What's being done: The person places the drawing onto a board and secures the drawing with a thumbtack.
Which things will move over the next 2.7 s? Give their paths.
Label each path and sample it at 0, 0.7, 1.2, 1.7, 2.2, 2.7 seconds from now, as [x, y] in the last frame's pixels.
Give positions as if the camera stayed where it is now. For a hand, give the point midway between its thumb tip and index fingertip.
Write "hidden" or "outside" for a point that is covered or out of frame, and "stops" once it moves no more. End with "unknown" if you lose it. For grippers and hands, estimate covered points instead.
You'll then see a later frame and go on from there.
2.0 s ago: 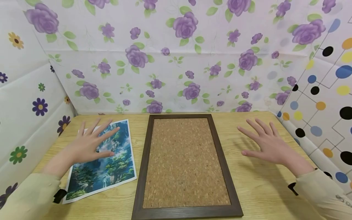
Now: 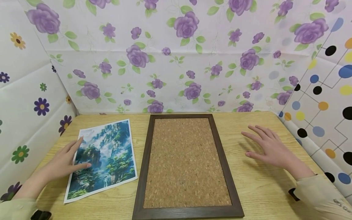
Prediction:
left hand: [88, 149] [85, 150] [83, 151] [84, 155] [85, 154] [81, 155]

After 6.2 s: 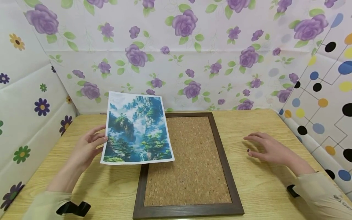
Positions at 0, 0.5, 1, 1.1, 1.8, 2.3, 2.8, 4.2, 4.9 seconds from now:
landscape drawing on paper: [136, 128] [155, 129] [171, 138] [173, 139] [180, 147] [181, 149] [183, 151] stops
left hand: [108, 130] [126, 130] [143, 135] [145, 137] [152, 141] [153, 141] [154, 143] [155, 147] [155, 148]

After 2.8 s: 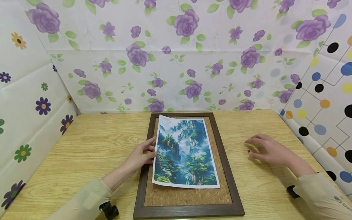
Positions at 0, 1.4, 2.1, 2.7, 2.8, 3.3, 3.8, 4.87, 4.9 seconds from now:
small dark thumbtack: [249, 150] [249, 150] [249, 150] [249, 151] [249, 151] [248, 151] [244, 145] [209, 122] [208, 122]
left hand: [155, 143] [156, 147] [156, 148] stops
right hand: [242, 147] [243, 151] [244, 151] [245, 152] [245, 152] [244, 152] [240, 147] [208, 123] [207, 123]

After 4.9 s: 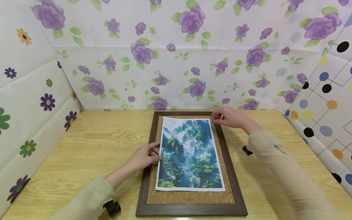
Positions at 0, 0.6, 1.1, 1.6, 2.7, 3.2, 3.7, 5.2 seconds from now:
small dark thumbtack: [212, 121] [198, 118] [190, 118] [187, 118] stops
right hand: [211, 122] [196, 119] [188, 118] [186, 118] stops

